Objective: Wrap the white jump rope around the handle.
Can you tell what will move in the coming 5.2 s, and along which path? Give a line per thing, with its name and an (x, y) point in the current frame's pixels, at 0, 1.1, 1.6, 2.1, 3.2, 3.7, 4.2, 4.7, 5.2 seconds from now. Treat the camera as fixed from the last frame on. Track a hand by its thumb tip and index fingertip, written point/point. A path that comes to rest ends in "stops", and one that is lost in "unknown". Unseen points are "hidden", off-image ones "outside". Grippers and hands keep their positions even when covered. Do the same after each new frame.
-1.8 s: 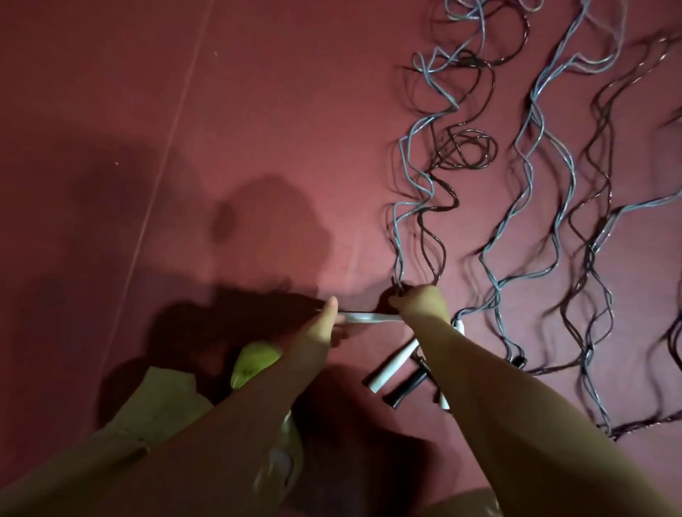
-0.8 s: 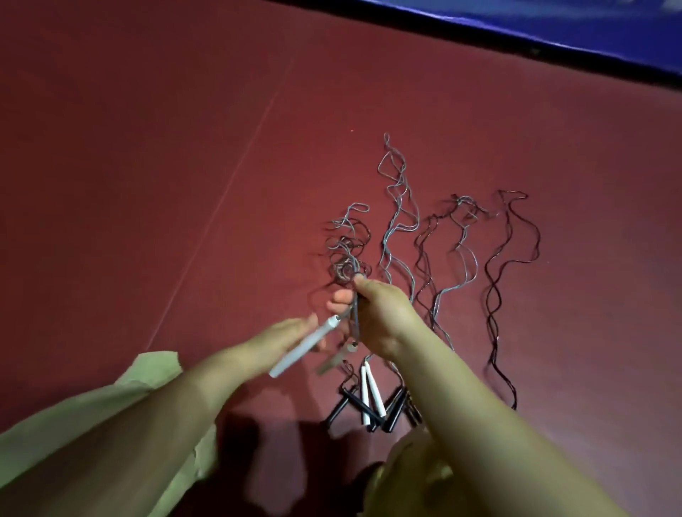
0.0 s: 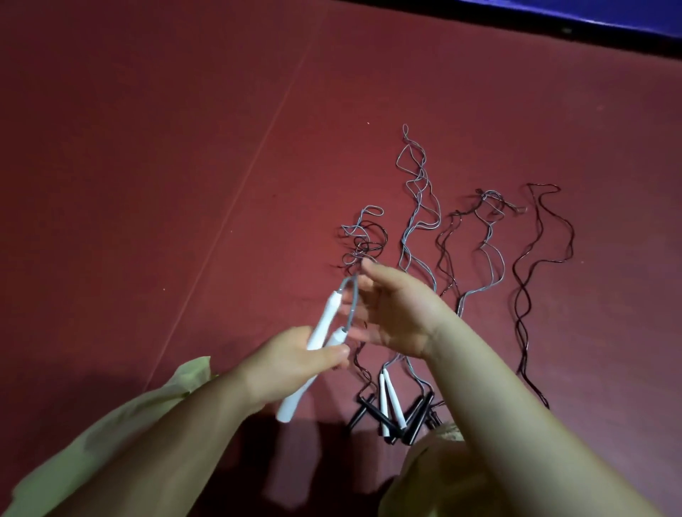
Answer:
white-handled jump rope with grey cord: (322, 341) (301, 375) (260, 303) (268, 350) (266, 320) (264, 317) (271, 303) (305, 289) (294, 287)
right hand: (353, 262)/(353, 283) (320, 266)/(318, 326) (317, 268)/(288, 326) (269, 328)/(275, 325) (291, 268)/(274, 275) (291, 267)/(293, 294) (294, 274)/(306, 296) (324, 264)/(348, 289) (314, 246)/(326, 293)

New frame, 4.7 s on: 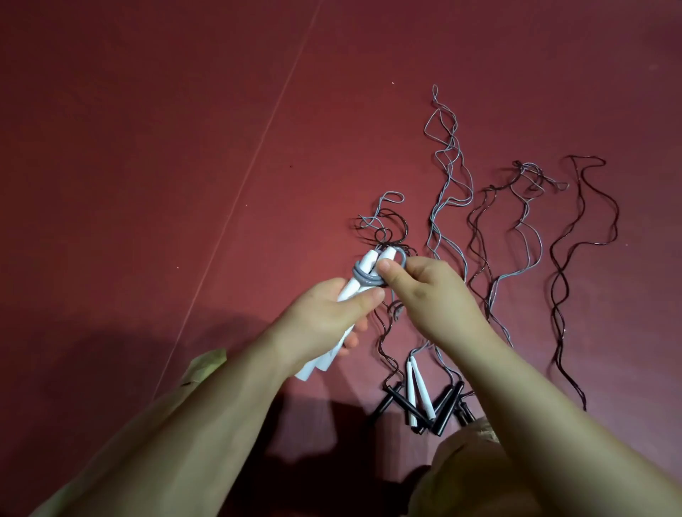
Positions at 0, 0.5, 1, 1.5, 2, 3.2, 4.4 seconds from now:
white-handled jump rope with grey cord: (356, 290) (345, 288) (356, 324) (371, 346) (345, 283) (362, 295) (377, 283)
left hand: (380, 289)/(369, 307) (351, 262)/(348, 296) (370, 309)/(354, 340) (384, 320)/(384, 377) (352, 257)/(360, 304) (380, 321)/(373, 331) (386, 316)/(367, 319)
right hand: (377, 258)/(408, 290) (369, 239)/(385, 297) (367, 294)/(381, 298) (339, 283)/(389, 303) (365, 239)/(374, 289) (371, 249)/(387, 273) (375, 239)/(396, 274)

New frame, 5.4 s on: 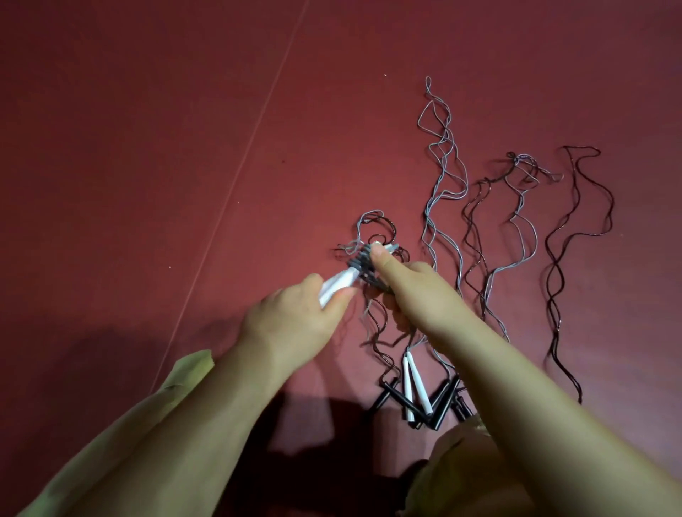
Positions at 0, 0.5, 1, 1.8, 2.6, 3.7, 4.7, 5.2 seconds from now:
white-handled jump rope with grey cord: (352, 273) (350, 273) (356, 265) (354, 268) (366, 272) (373, 269) (368, 272) (386, 264)
left hand: (351, 281)/(317, 301) (362, 306)/(332, 304) (334, 248)/(372, 322) (352, 272)/(327, 286) (344, 268)/(358, 336) (331, 244)/(394, 317) (364, 276)/(352, 299) (354, 269)/(394, 322)
right hand: (371, 242)/(373, 296) (360, 244)/(370, 292) (370, 239)/(368, 277) (367, 237)/(359, 285) (380, 239)/(374, 296) (383, 238)/(370, 274) (368, 245)/(364, 299) (385, 251)/(382, 277)

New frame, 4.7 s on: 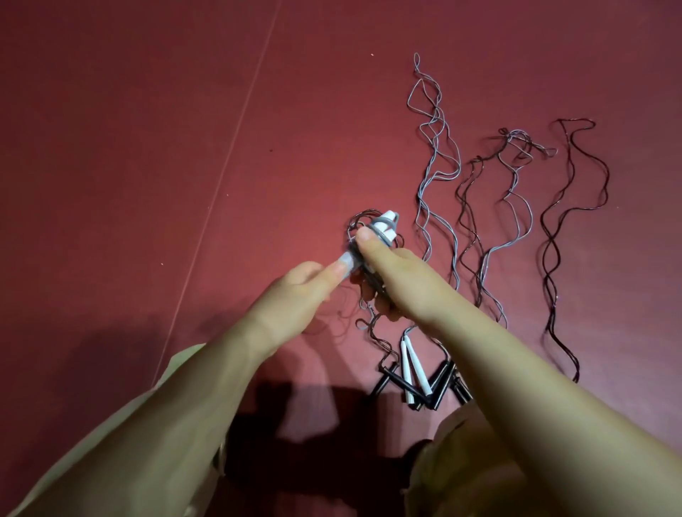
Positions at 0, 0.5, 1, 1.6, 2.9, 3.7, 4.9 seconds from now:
white-handled jump rope with grey cord: (354, 256) (369, 246) (352, 255) (347, 242) (352, 251) (362, 254) (349, 257)
left hand: (348, 260)/(340, 285) (335, 253)/(379, 305) (324, 243)/(359, 306) (336, 249)/(325, 281) (328, 246)/(349, 295) (330, 249)/(373, 297) (341, 267)/(326, 283)
right hand: (352, 228)/(351, 284) (367, 233)/(366, 260) (357, 231)/(358, 286) (356, 226)/(355, 280) (362, 232)/(378, 286) (352, 230)/(363, 269) (352, 240)/(356, 287)

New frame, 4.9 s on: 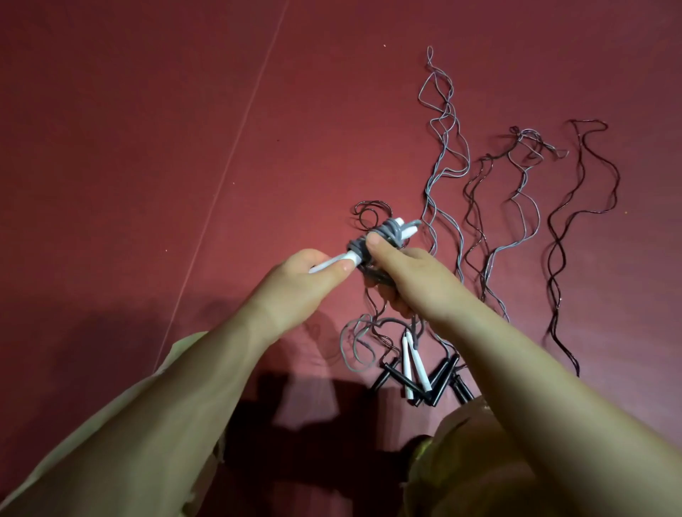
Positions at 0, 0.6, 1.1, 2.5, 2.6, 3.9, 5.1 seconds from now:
white-handled jump rope with grey cord: (360, 250) (384, 244) (374, 237) (389, 237) (385, 237) (371, 252) (371, 252)
left hand: (353, 259)/(336, 276) (341, 238)/(402, 319) (345, 234)/(370, 288) (332, 233)/(402, 309) (345, 242)/(390, 310) (364, 274)/(331, 275) (350, 250)/(366, 294)
right hand: (364, 233)/(367, 281) (391, 226)/(403, 252) (378, 217)/(393, 264) (391, 226)/(379, 256) (384, 223)/(376, 260) (362, 232)/(380, 276) (376, 233)/(370, 291)

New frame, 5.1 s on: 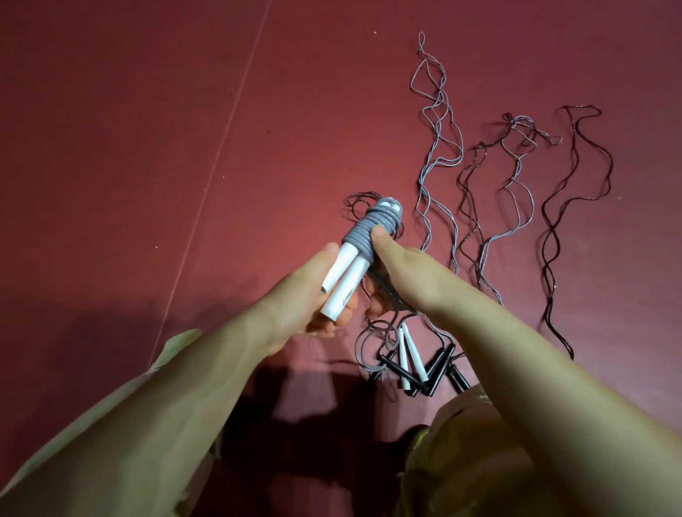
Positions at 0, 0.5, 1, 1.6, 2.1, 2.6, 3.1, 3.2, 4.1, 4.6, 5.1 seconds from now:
white-handled jump rope with grey cord: (362, 243) (363, 250) (368, 242) (363, 239) (362, 250) (367, 250) (379, 239) (377, 241) (362, 248) (365, 251) (372, 247)
left hand: (340, 241)/(358, 287) (347, 253)/(341, 293) (369, 276)/(351, 282) (330, 230)/(371, 286) (341, 246)/(343, 295) (362, 269)/(345, 270) (345, 244)/(382, 314) (342, 243)/(379, 308) (339, 248)/(359, 302) (354, 251)/(347, 291) (373, 287)/(348, 284)
right hand: (366, 223)/(362, 283) (367, 227)/(359, 291) (362, 219)/(364, 270) (357, 220)/(356, 286) (357, 225)/(359, 292) (352, 223)/(360, 279) (372, 227)/(380, 266) (368, 222)/(364, 269) (365, 227)/(377, 284) (363, 223)/(358, 292) (361, 222)/(380, 278)

